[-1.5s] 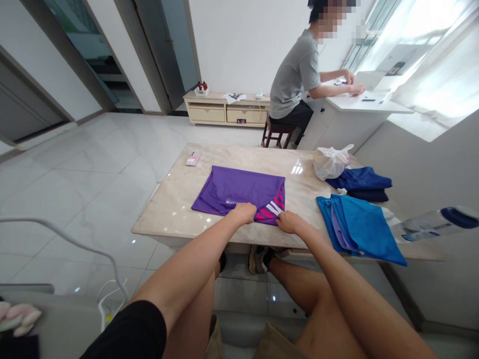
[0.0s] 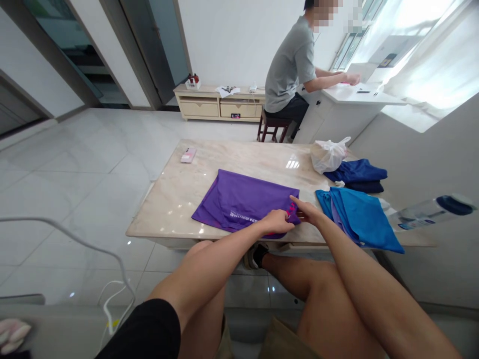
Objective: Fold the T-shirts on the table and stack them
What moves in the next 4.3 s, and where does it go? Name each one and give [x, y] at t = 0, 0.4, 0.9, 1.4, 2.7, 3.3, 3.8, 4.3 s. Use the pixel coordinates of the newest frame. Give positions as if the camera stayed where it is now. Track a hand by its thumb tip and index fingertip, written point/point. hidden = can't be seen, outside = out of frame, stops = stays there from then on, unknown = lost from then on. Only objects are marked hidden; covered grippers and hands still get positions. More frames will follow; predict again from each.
purple T-shirt with a pink striped sleeve: [246, 201] [245, 203] [235, 203] [233, 204] [229, 203] [228, 207] stops
left hand: [292, 227]/[287, 229] [277, 214]/[273, 209] [259, 207]/[257, 203] [246, 213]/[246, 209] [206, 204]/[203, 208] [199, 226]/[196, 221] [212, 199]/[209, 200] [221, 198]/[217, 201]
right hand: [289, 197]/[292, 207] [286, 190]/[288, 192] [270, 183]/[274, 182] [262, 176]/[264, 178] [246, 177]/[246, 177] [262, 194]/[262, 194] [252, 202]/[256, 200] [239, 201]/[249, 203]

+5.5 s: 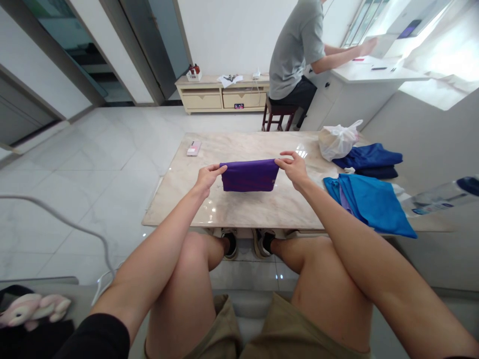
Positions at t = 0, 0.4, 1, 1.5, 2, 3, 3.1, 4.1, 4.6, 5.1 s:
purple T-shirt with a pink striped sleeve: [249, 176] [253, 184] [257, 202] [244, 202] [243, 204] [455, 258] [456, 248] [373, 193] [368, 189] [297, 150]
left hand: [229, 166]/[225, 167] [231, 166]/[225, 171] [241, 207]/[241, 204] [229, 187]/[228, 188] [235, 187]/[233, 187] [287, 192]/[282, 192] [289, 193]/[284, 193] [291, 187]/[286, 189] [281, 185]/[276, 188] [266, 166]/[257, 146]
right hand: [272, 160]/[278, 156] [280, 163]/[282, 162] [273, 190]/[276, 188] [270, 193]/[273, 194] [258, 199]/[263, 200] [471, 220]/outside outside [397, 205]/[397, 202] [376, 198]/[374, 198] [310, 133]/[309, 134]

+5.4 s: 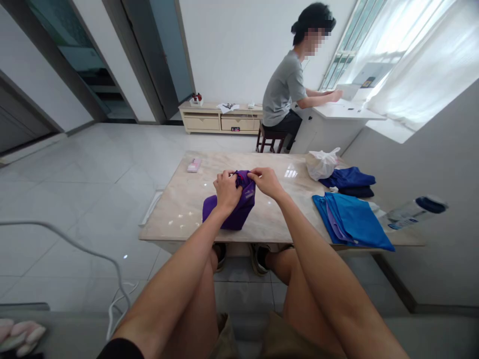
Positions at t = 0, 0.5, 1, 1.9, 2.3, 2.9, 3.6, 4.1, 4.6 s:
purple T-shirt with a pink striped sleeve: [236, 201] [246, 203] [254, 199] [264, 216] [257, 200] [255, 201] [256, 214] [261, 215] [261, 211]
left hand: [239, 185]/[241, 179] [240, 176]/[241, 178] [231, 176]/[227, 176] [241, 216]/[238, 212] [215, 169]/[218, 168] [212, 171]/[214, 177] [247, 231]/[247, 227] [263, 194]/[251, 181] [271, 199]/[269, 194]
right hand: [249, 174]/[246, 177] [246, 200]/[251, 196] [270, 187]/[267, 190] [285, 197]/[280, 196] [300, 178]/[295, 171] [297, 181]/[296, 178] [272, 206]/[269, 204] [263, 201]/[262, 204] [274, 182]/[272, 188]

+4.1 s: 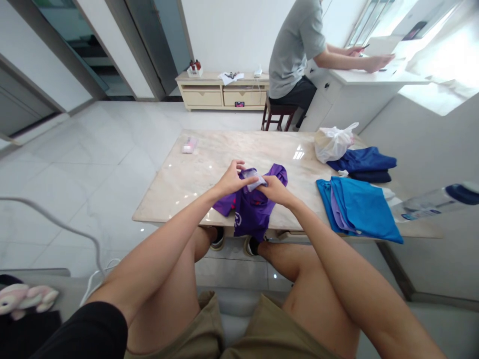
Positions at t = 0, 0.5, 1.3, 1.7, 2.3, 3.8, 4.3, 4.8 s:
purple T-shirt with a pink striped sleeve: [253, 201] [251, 198] [252, 200] [255, 175] [257, 183] [264, 202] [233, 186] [229, 201]
left hand: [257, 179]/[245, 164] [264, 185]/[263, 179] [251, 189]/[246, 193] [223, 148]/[228, 152] [226, 160]/[224, 151] [236, 205]/[241, 206] [131, 151]/[147, 145] unknown
right hand: [256, 186]/[255, 190] [267, 166]/[266, 173] [278, 159]/[277, 161] [297, 148]/[292, 159] [294, 165]/[289, 162] [297, 172]/[291, 170] [355, 149]/[343, 143] [420, 160]/[401, 147]

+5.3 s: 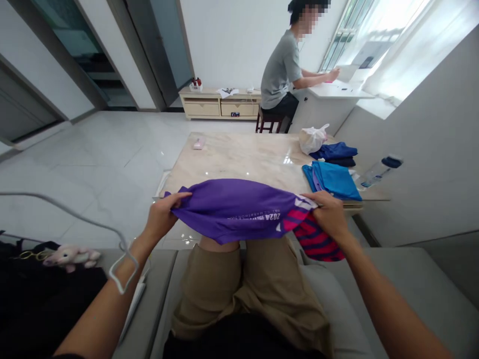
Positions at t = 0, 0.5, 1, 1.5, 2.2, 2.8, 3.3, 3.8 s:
purple T-shirt with a pink striped sleeve: [243, 209] [236, 200] [242, 183] [242, 169] [241, 178] [241, 172] [242, 173] [245, 180]
left hand: [177, 203]/[188, 196] [171, 198]/[181, 191] [168, 176]/[174, 175] [195, 155]/[196, 156] [223, 168]/[219, 162] [224, 154]/[221, 147] [219, 188]/[219, 182] [232, 177]/[229, 174]
right hand: [314, 202]/[304, 194] [314, 196]/[308, 188] [332, 159]/[325, 162] [283, 146]/[283, 149] [256, 168]/[261, 162] [255, 156]/[258, 149] [261, 184]/[265, 182] [261, 177]/[263, 174]

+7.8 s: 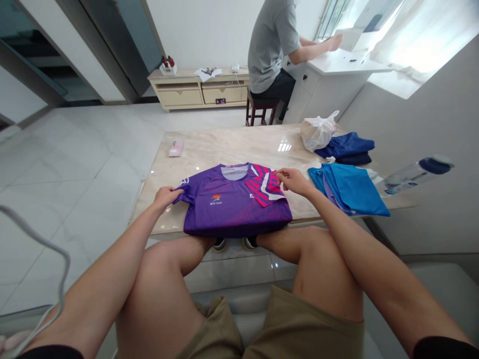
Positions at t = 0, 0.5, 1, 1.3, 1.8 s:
left hand: [184, 191]/[179, 191] [210, 181]/[206, 178] [215, 201]/[214, 188] [218, 200]/[216, 186] [220, 202]/[220, 189]
right hand: [273, 175]/[274, 177] [278, 181]/[278, 183] [263, 191]/[258, 185] [258, 195]/[256, 184] [253, 194]/[254, 182]

